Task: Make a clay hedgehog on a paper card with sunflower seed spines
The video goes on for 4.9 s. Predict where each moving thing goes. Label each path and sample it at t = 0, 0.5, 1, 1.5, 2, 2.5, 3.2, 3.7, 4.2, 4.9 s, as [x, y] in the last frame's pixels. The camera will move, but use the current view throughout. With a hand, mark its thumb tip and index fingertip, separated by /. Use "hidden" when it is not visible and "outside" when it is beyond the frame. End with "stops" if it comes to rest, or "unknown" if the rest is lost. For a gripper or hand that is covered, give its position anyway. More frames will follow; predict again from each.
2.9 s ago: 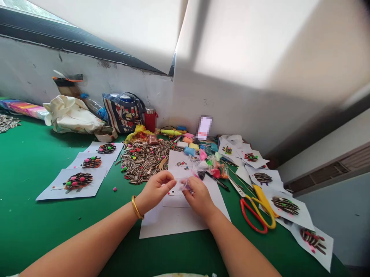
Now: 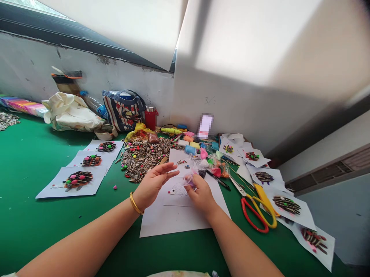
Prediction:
clear plastic packet of purple clay: [190, 180] [183, 185] [182, 187] [181, 187] [182, 182] [183, 181] [183, 184] [185, 183] [191, 182] [191, 182]
left hand: [171, 173]/[174, 165] [179, 182]/[180, 177] [179, 186]/[179, 181] [178, 184]/[178, 178] [173, 181]/[177, 178] [172, 180]/[179, 176] [177, 182]/[181, 181] [178, 182]/[181, 178] [172, 182]/[176, 167] [171, 181]/[170, 185]
right hand: [186, 184]/[185, 181] [182, 188]/[185, 193] [176, 195]/[180, 191] [176, 193]/[181, 190] [182, 187]/[180, 178] [183, 185]/[182, 181] [187, 181]/[185, 181] [181, 188]/[181, 179] [191, 188]/[185, 181] [190, 188]/[185, 182]

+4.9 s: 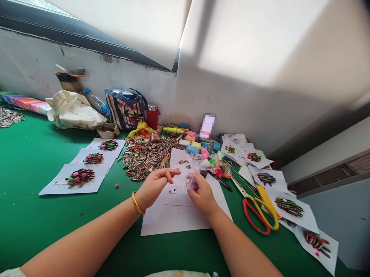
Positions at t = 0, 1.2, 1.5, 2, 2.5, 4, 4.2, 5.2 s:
clear plastic packet of purple clay: [192, 182] [187, 184] [186, 185] [186, 181] [185, 179] [184, 184] stops
left hand: [172, 180]/[171, 184] [175, 183]/[180, 184] [178, 181]/[180, 181] [177, 180]/[182, 175] [176, 179]/[182, 175] [181, 186]/[182, 185] stops
right hand: [191, 187]/[186, 181] [186, 190]/[181, 179] [183, 191]/[183, 173] [183, 186]/[183, 178] [189, 181]/[186, 174] [184, 187]/[183, 185] [180, 192]/[179, 182] [184, 187]/[179, 184]

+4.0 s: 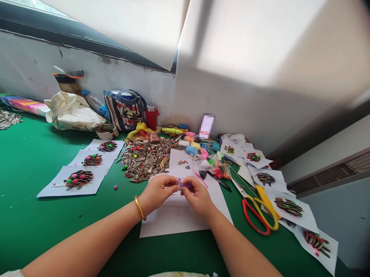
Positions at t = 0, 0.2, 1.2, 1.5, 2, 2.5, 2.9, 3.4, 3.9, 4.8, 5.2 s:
left hand: [180, 187]/[181, 186] [180, 186]/[182, 186] [179, 188]/[180, 186] [181, 189]/[182, 186] [181, 188]/[182, 185] [179, 187]/[181, 185] [179, 187]/[180, 188] [179, 187]/[179, 187] [180, 187]/[180, 183] [180, 188]/[179, 188] [177, 182]/[176, 177]
right hand: [183, 188]/[182, 186] [179, 193]/[179, 183] [183, 188]/[179, 185] [182, 188]/[180, 189] [183, 186]/[181, 188] [185, 184]/[181, 188] [184, 185]/[179, 191] [184, 186]/[178, 190] [185, 186]/[179, 188] [183, 186]/[178, 191] [192, 177]/[187, 178]

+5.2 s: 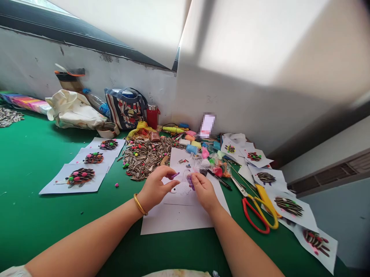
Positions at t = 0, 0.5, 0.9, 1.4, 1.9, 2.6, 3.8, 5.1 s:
clear plastic packet of purple clay: [190, 179] [204, 175] [208, 175] [212, 178] stops
small piece of purple clay: [175, 175] [174, 174] [174, 175] hidden hidden hidden hidden [159, 185]
left hand: [178, 180]/[176, 175] [178, 178]/[174, 168] [176, 173]/[176, 178] [183, 185]/[182, 174] [184, 185]/[181, 189] [174, 170]/[183, 174] [157, 163]/[181, 167] [145, 157]/[167, 156]
right hand: [193, 176]/[187, 176] [211, 175]/[206, 175] [214, 174]/[209, 167] [179, 188]/[177, 188] [181, 187]/[177, 177] [181, 178]/[173, 171] [155, 217]/[161, 179] [161, 212]/[159, 185]

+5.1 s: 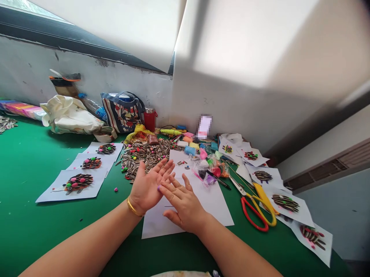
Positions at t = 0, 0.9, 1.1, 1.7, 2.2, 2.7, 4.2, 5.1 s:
small piece of purple clay: [158, 189] [181, 185] hidden hidden hidden [182, 186] [179, 181] [177, 181]
left hand: [144, 161]/[166, 159] [180, 183]/[182, 183] [181, 185]/[182, 187] [183, 187]/[182, 192] [184, 187]/[180, 193] [183, 185]/[181, 192] [180, 182]/[176, 185] [180, 180]/[179, 178]
right hand: [161, 215]/[159, 188] [184, 188]/[180, 183] [181, 190]/[179, 183] [181, 189]/[178, 181] [180, 190]/[177, 183] [182, 188]/[179, 183] [181, 187]/[180, 182] [214, 182]/[212, 180]

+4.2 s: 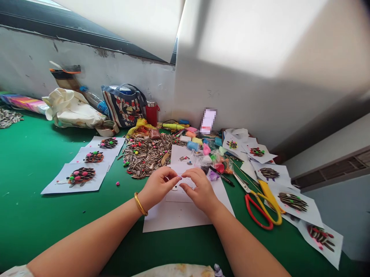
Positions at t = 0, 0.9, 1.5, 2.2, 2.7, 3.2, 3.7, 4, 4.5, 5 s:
clear plastic packet of purple clay: [213, 175] [212, 175] [193, 180] [186, 179] [186, 180] [186, 178] stops
left hand: [181, 178]/[178, 180] [181, 175]/[180, 173] [181, 176]/[179, 172] [179, 181]/[182, 177] [179, 177]/[183, 174] [179, 178]/[184, 177] [181, 179]/[182, 179] [180, 178]/[179, 173] [181, 179]/[180, 173] [177, 177]/[179, 177]
right hand: [182, 183]/[182, 177] [217, 178]/[215, 176] [193, 181]/[193, 176] [188, 181]/[185, 178] [187, 183]/[182, 176] [190, 179]/[186, 177] [187, 181]/[183, 170] [186, 183]/[183, 170] [186, 184]/[184, 170] [184, 186]/[181, 172]

